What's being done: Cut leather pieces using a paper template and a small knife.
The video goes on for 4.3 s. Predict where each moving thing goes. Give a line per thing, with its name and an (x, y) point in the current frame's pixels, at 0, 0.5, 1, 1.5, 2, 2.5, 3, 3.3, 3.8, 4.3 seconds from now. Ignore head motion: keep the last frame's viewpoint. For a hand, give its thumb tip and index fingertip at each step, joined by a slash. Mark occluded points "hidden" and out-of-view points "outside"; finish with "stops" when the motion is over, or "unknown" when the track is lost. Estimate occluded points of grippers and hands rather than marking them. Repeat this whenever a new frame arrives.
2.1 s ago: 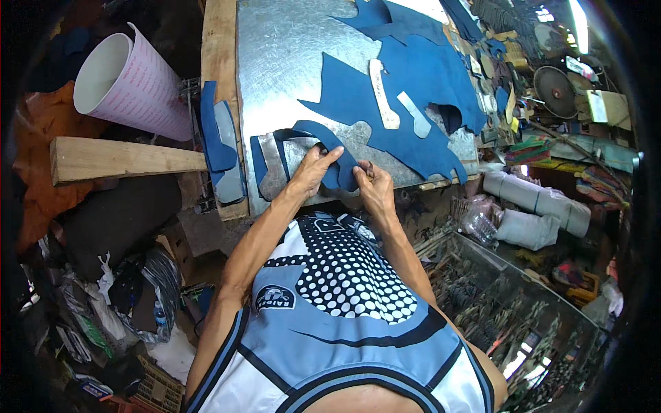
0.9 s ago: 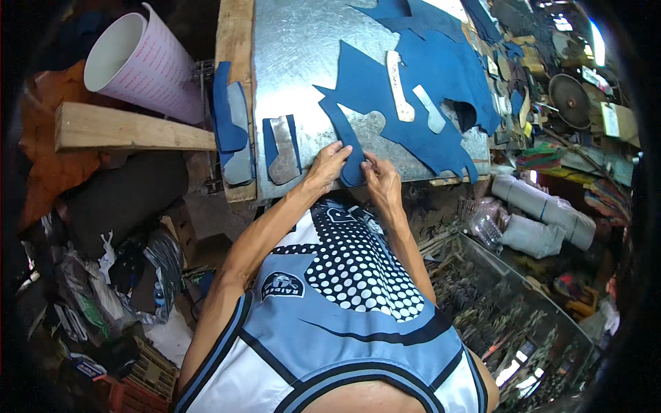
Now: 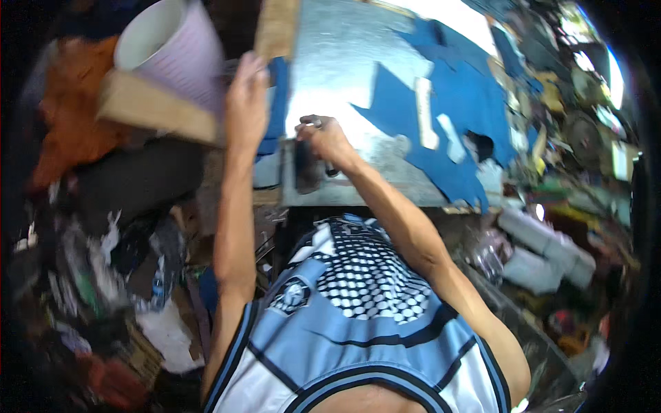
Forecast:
large blue leather hide: (449, 114) (450, 110) (453, 110) (457, 120) (450, 117) (418, 92) (431, 92) (428, 92) (431, 98) (431, 98)
long curved template: (424, 114) (420, 110) (449, 116) (465, 105) (469, 138) (463, 136) (469, 135) (464, 140) (457, 146) (464, 151)
short boot-shaped metal template: (451, 139) (451, 139) (451, 139) (451, 139) (451, 139) (451, 139) (429, 90) (439, 92) stops
small knife: (327, 157) (423, 141) (460, 160) (465, 148) (471, 181) (469, 184) (468, 183) (458, 186) hidden hidden
left hand: (265, 71)/(253, 54) (374, 140)/(370, 122) (372, 127)/(346, 106) (374, 121)/(356, 100) (347, 80)/(333, 74) (329, 37)/(315, 25) (391, 108)/(388, 85) (404, 88)/(396, 68) (425, 147)/(422, 122) (406, 184)/(407, 164)
right hand: (305, 126)/(304, 125) (412, 144)/(426, 136) (452, 133)/(450, 136) (463, 119)/(460, 121) (469, 158)/(467, 159) (465, 164)/(463, 164) (463, 165)/(462, 165) (450, 180)/(455, 177) (442, 185)/(453, 170) (439, 185)/(454, 173)

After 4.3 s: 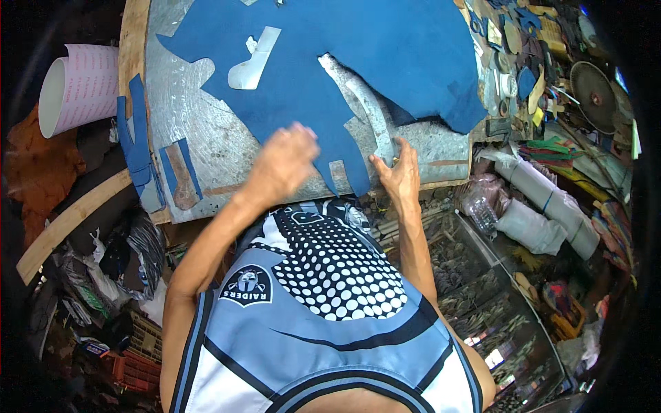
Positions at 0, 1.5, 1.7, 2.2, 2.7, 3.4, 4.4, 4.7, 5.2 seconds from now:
short boot-shaped metal template: (255, 61) (360, 145) (365, 141) (406, 115) (352, 148) (360, 147) (395, 139) (346, 109) (306, 97)
small knife: hidden hidden (402, 134) (419, 156) (378, 154) (383, 149) (435, 179) (401, 157) hidden
left hand: (312, 169)/(312, 143) (344, 125)/(350, 114) (349, 116)/(351, 99) (374, 173)/(352, 135) (336, 168)/(318, 148) (348, 170)/(322, 140) (319, 181)/(305, 169) (226, 184)/(213, 180) (314, 154)/(303, 139)
right hand: (374, 157)/(398, 137) (370, 151)/(379, 132) (378, 132)/(382, 106) (407, 129)/(401, 119) (368, 158)/(361, 144) (380, 155)/(373, 137) (417, 154)/(415, 150) (379, 132)/(373, 124) (402, 134)/(394, 127)

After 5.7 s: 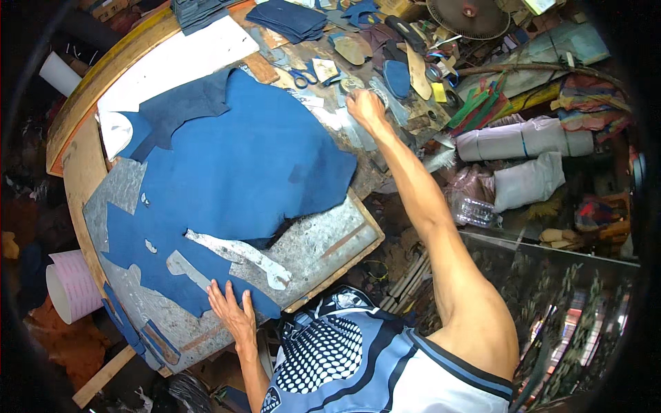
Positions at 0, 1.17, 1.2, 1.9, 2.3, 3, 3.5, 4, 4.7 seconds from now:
short boot-shaped metal template: (188, 269) (188, 269) (188, 269) (188, 269) (154, 270) (157, 275) stops
small knife: hidden (329, 223) (326, 248) (320, 268) hidden hidden hidden hidden (276, 282)
five-sided metal template: hidden (310, 248) (306, 261) (290, 269) (275, 280) (229, 275) (235, 276) stops
left hand: (243, 293)/(227, 283) (292, 311)/(266, 301) (295, 314)/(270, 303) (256, 285)/(243, 269) (183, 274)/(177, 261) (238, 294)/(218, 280) (243, 296)/(225, 284) (245, 297)/(229, 284) (244, 292)/(235, 284)
right hand: (343, 99)/(351, 98) (324, 243)/(305, 219) (325, 266)/(306, 245) (302, 262)/(293, 257) (285, 269)/(270, 267) (265, 282)/(251, 271) (269, 282)/(256, 275) (269, 283)/(256, 275) (273, 289)/(270, 283)

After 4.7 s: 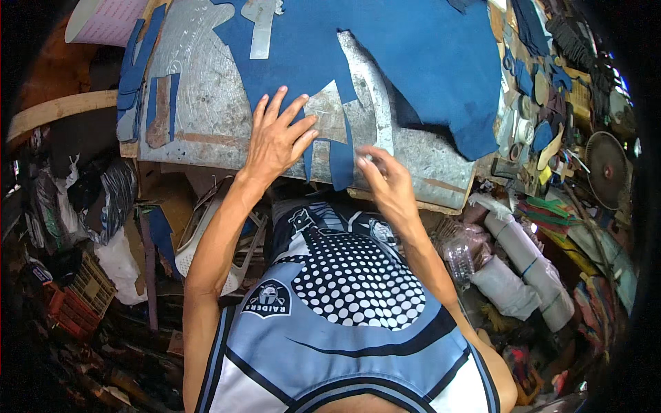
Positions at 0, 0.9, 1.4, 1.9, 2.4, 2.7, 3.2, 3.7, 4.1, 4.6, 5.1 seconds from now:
small knife: (369, 159) (315, 117) (316, 117) (330, 172) (334, 139) (329, 139) (328, 136) (346, 141) (373, 106) (350, 95) (360, 125)
five-sided metal template: (326, 115) (332, 103) (333, 106) (337, 115) (336, 110) (334, 108) (333, 105) (333, 108) (336, 109) (339, 102) (343, 106)
left hand: (313, 135)/(313, 119) (379, 54)/(345, 76) (369, 76)/(348, 86) (312, 130)/(332, 120) (309, 141)/(328, 118) (313, 127)/(320, 119) (317, 127)/(326, 117) (338, 144)/(331, 128) (342, 142)/(333, 127) (339, 142)/(336, 113) (341, 140)/(341, 107)
right hand: (361, 162)/(359, 154) (317, 131)/(322, 111) (319, 130)/(320, 114) (334, 189)/(334, 169) (349, 149)/(341, 137) (347, 148)/(336, 135) (344, 143)/(334, 133) (365, 149)/(358, 140) (378, 117)/(378, 99) (357, 103)/(357, 88) (362, 131)/(362, 117)

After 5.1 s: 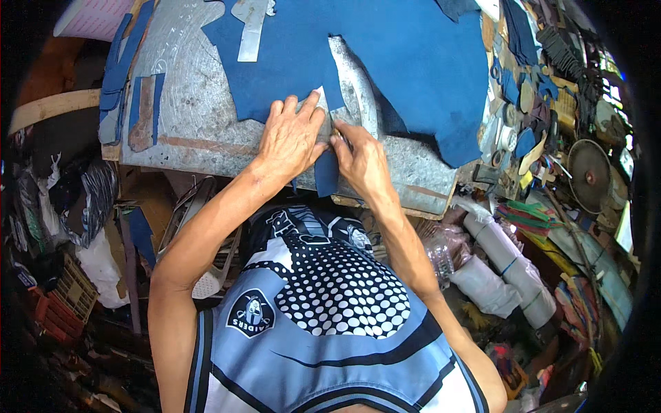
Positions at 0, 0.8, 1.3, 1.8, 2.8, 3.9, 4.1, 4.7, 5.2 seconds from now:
large blue leather hide: (358, 36) (358, 36) (358, 36) (358, 36) (364, 26) (373, 39) stops
small knife: (337, 131) (367, 154) (305, 103) (306, 104) (344, 77) (381, 119) (441, 147) (440, 178) (455, 177)
five-sided metal template: (320, 112) (316, 109) (304, 118) (307, 121) (316, 111) (337, 117) (429, 109) (435, 136) (418, 165)
five-sided blue leather piece: hidden hidden hidden hidden hidden hidden (426, 112) (431, 137) (416, 167)
left hand: (317, 146)/(318, 113) (322, 145)/(330, 124) (322, 147)/(325, 127) (322, 145)/(324, 131) (325, 147)/(322, 130) (299, 152)/(295, 128) (303, 161)/(300, 137) (412, 166)/(405, 158) (409, 160)/(407, 151)
right hand: (338, 137)/(339, 123) (361, 164)/(366, 145) (317, 102)/(308, 95) (319, 104)/(309, 97) (351, 77)/(341, 72) (362, 114)/(363, 114) (443, 118)/(441, 113) (453, 148)/(452, 146) (442, 168)/(452, 144)

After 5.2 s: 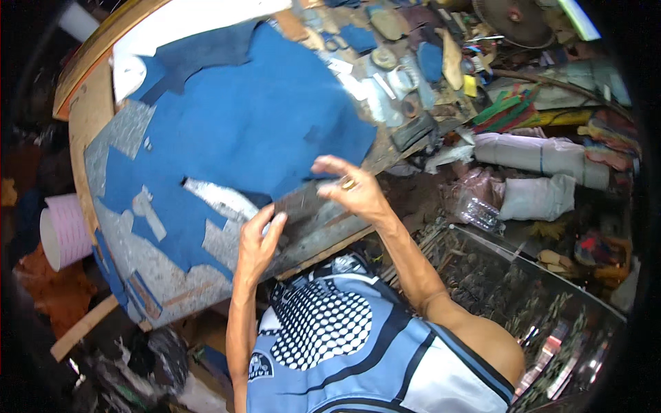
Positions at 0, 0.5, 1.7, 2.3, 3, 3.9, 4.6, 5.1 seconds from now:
small knife: (346, 184) (321, 198) (372, 43) (405, 52) (328, 185) (426, 251) (314, 208) (313, 210)
five-sided metal template: (299, 210) (298, 211) (361, 37) (371, 42) (268, 161) (347, 64) hidden hidden
five-sided blue leather piece: (299, 212) (296, 203) (358, 34) (371, 46) (275, 154) (420, 208) (278, 205) (283, 204)
small stack of blue leather pieces: (358, 38) (358, 38) (355, 41) (374, 48) (277, 154) (421, 210) (279, 200) (284, 200)
left hand: (285, 215)/(285, 206) (282, 217)/(278, 204) (289, 234)/(265, 212) (282, 224)/(263, 204) (278, 173)/(258, 155) (341, 59)/(342, 60) (253, 195)/(246, 178) (254, 197)/(248, 179)
right hand: (323, 191)/(320, 161) (316, 202)/(306, 190) (367, 46)/(375, 40) (390, 49)/(388, 48) (301, 185)/(295, 171) (432, 231)/(426, 225) (304, 206)/(299, 192) (305, 208)/(301, 193)

